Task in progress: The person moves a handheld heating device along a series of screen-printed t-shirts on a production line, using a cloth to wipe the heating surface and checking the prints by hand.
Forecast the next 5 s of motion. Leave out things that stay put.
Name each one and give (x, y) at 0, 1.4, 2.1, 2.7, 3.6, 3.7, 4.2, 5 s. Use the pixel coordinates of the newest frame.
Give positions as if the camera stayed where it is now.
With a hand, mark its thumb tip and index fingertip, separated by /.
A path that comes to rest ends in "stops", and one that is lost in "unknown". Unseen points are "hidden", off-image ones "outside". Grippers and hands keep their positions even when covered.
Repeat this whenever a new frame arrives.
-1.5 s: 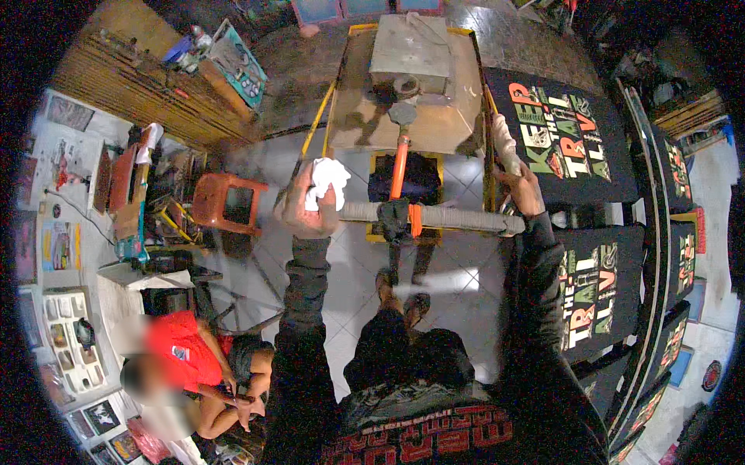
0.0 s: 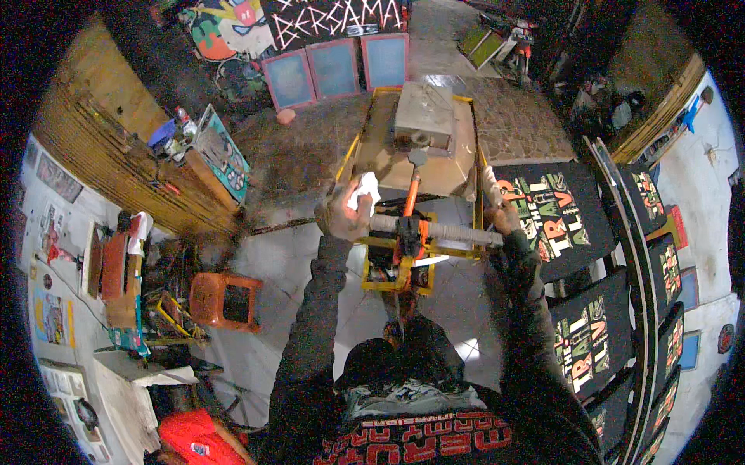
yellow-framed metal heating device: (419, 151) (434, 116) (459, 91) (470, 91) (494, 73) (499, 67) (523, 73) (556, 80)
crumpled white cloth: (364, 191) (373, 162) (399, 119) (408, 111) (444, 61) (447, 58) (470, 62) (522, 54)
left hand: (367, 194)/(363, 180) (372, 166)/(369, 152) (396, 118)/(396, 113) (403, 120)/(406, 100) (444, 65)/(448, 56) (445, 59)/(449, 52) (467, 61)/(473, 58) (521, 54)/(525, 52)
right hand: (490, 203)/(488, 199) (494, 206)/(503, 198) (503, 172)/(513, 169) (511, 171)/(514, 173) (521, 152)/(527, 157) (520, 140)/(524, 147) (531, 132)/(537, 137) (563, 143)/(566, 150)

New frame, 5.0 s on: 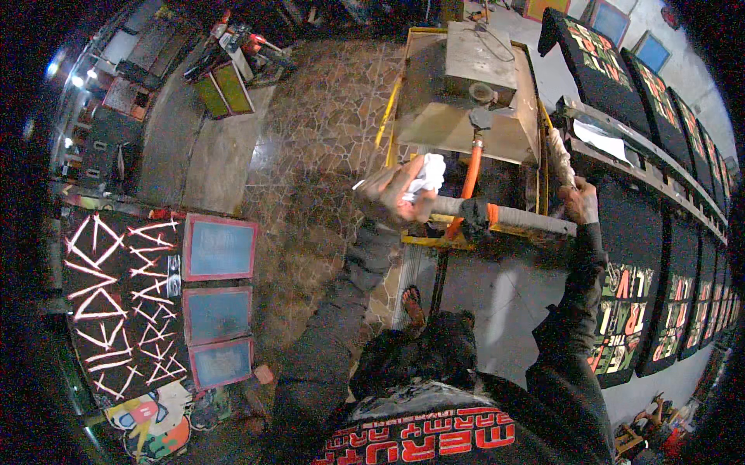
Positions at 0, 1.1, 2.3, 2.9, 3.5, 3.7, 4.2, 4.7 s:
yellow-framed metal heating device: (475, 102) (483, 34) outside outside outside (533, 1) outside (554, 9)
crumpled white cloth: (428, 176) (444, 62) outside outside outside outside outside outside
left hand: (434, 189)/(421, 157) (448, 67)/(437, 53) outside outside outside outside outside outside
right hand: (562, 187)/(563, 181) (561, 121)/(564, 117) (549, 63)/(551, 65) (556, 62)/(561, 65) (545, 72)/(553, 76) (544, 76)/(553, 78) (516, 51)/(525, 56) (501, 51)/(507, 57)

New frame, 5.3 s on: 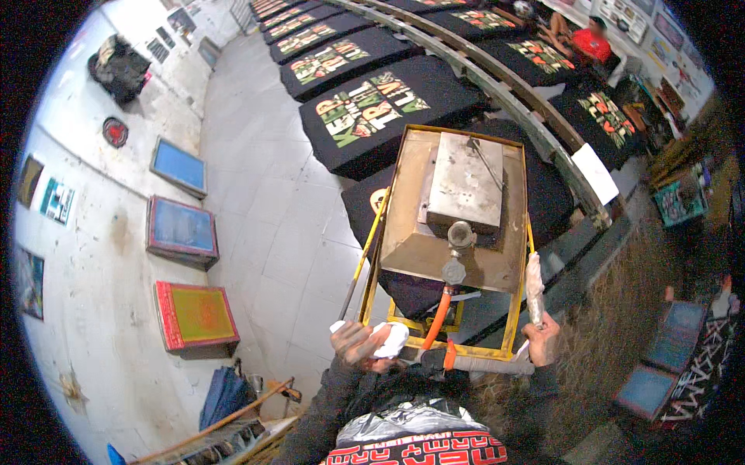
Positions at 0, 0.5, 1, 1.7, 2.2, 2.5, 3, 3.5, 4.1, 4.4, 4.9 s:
yellow-framed metal heating device: (458, 213) (465, 221) (465, 217) (464, 206) (473, 207) (484, 210) (479, 206) (480, 203) (478, 203) (479, 208) (482, 200)
crumpled white cloth: (391, 339) (397, 356) (388, 343) (343, 290) (371, 281) (388, 298) (375, 270) (371, 267) (365, 265) (406, 216) (458, 211)
left hand: (392, 352)/(384, 331) (384, 376)/(401, 345) (372, 358)/(394, 331) (344, 296)/(344, 280) (364, 292)/(375, 273) (377, 308)/(392, 289) (378, 279)/(376, 259) (370, 276)/(369, 256) (367, 271)/(364, 257) (399, 212)/(402, 205) (444, 217)/(458, 197)
right hand: (527, 327)/(531, 320) (539, 342)/(543, 334) (542, 342)/(545, 334) (488, 345)/(493, 341) (487, 332)/(492, 331) (505, 336)/(513, 332) (493, 323)/(501, 311) (495, 324)/(503, 312) stops

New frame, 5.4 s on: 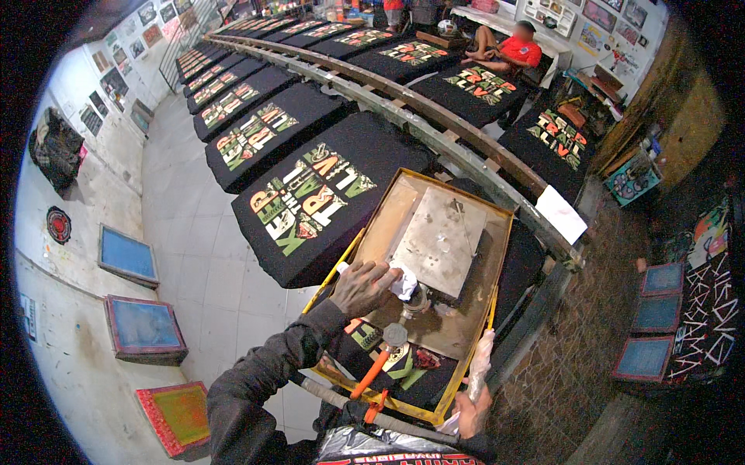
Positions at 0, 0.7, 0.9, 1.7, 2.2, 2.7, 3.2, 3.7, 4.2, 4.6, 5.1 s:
yellow-framed metal heating device: (428, 270) (425, 269) (433, 266) (427, 269) (425, 267) (421, 265) (418, 278) (432, 304) (457, 313) (466, 310) (466, 307)
crumpled white cloth: (403, 281) (402, 272) (366, 284) (285, 360) (263, 344) (290, 357) (291, 383) (331, 441) outside outside outside
left hand: (387, 286)/(397, 273) (386, 277)/(395, 259) (361, 299)/(356, 268) (291, 363)/(274, 350) (265, 344)/(255, 334) (289, 365)/(287, 340) (290, 392)/(295, 368) (334, 448)/(327, 422) outside/(390, 453) outside/(415, 453) outside/(407, 461)
right hand: (460, 394)/(469, 382) (459, 396)/(466, 380) (464, 396)/(472, 382) (461, 401)/(468, 389) (466, 398)/(476, 386) (477, 401)/(488, 386) (477, 406)/(487, 385) (504, 415)/(511, 392) (540, 402)/(544, 381) (551, 394)/(554, 373) (548, 398)/(552, 378)

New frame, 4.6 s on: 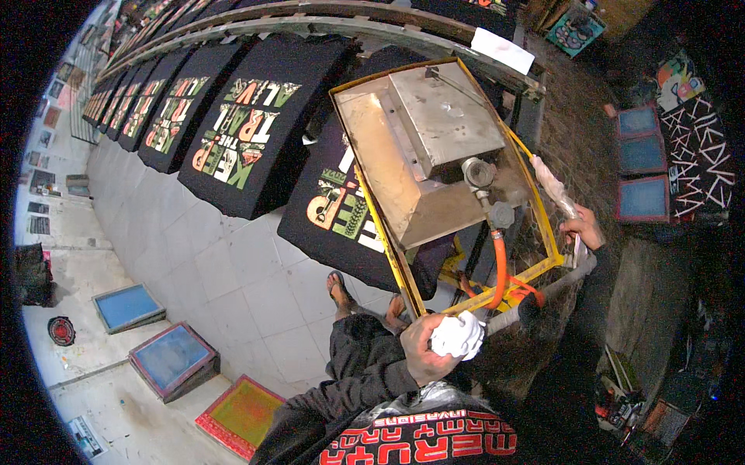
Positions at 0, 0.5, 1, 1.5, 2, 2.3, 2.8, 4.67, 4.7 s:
yellow-framed metal heating device: (440, 157) (440, 156) (430, 161) (429, 162) (429, 156) (427, 154) (426, 150) (429, 145) (431, 144)
crumpled white cloth: (458, 335) (452, 344) (444, 351) (441, 350) (435, 339) (431, 335) (426, 334) (420, 292) (422, 292)
left hand: (466, 339)/(449, 320) (456, 352)/(447, 333) (439, 352)/(431, 339) (437, 360)/(429, 342) (434, 349)/(430, 329) (430, 346)/(426, 331) (424, 342)/(419, 327) (418, 300)/(416, 272) (422, 300)/(420, 272)
right hand: (563, 225)/(557, 203) (561, 230)/(557, 209) (552, 235)/(550, 214) (551, 238)/(550, 219) (547, 240)/(546, 219) (544, 238)/(542, 218) (544, 233)/(540, 213) (539, 222)/(532, 203) (542, 224)/(535, 204)

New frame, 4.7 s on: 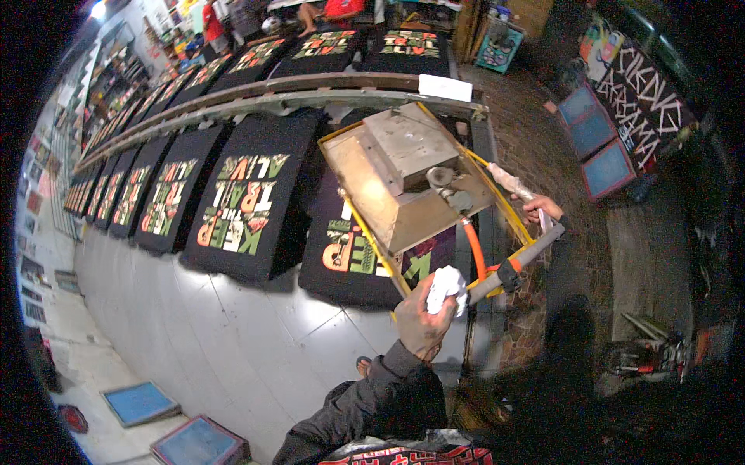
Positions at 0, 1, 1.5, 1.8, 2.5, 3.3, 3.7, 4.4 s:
yellow-framed metal heating device: (416, 177) (436, 189) (436, 186) (432, 184) (427, 177) (437, 195) (431, 203) (425, 233)
crumpled white cloth: (447, 289) (433, 309) (407, 310) (384, 299) (347, 273) (436, 319) (462, 322) (398, 378)
left hand: (450, 296)/(441, 273) (433, 307)/(423, 300) (404, 307)/(398, 305) (379, 294)/(373, 295) (345, 266)/(338, 263) (433, 319)/(426, 317) (460, 322)/(451, 321) (394, 385)/(388, 377)
right hand: (520, 214)/(510, 202) (508, 210)/(496, 198) (505, 215)/(495, 203) (497, 213)/(489, 203) (485, 213)/(481, 202) (496, 205)/(487, 197) (502, 206)/(488, 193) (514, 261)/(506, 247)

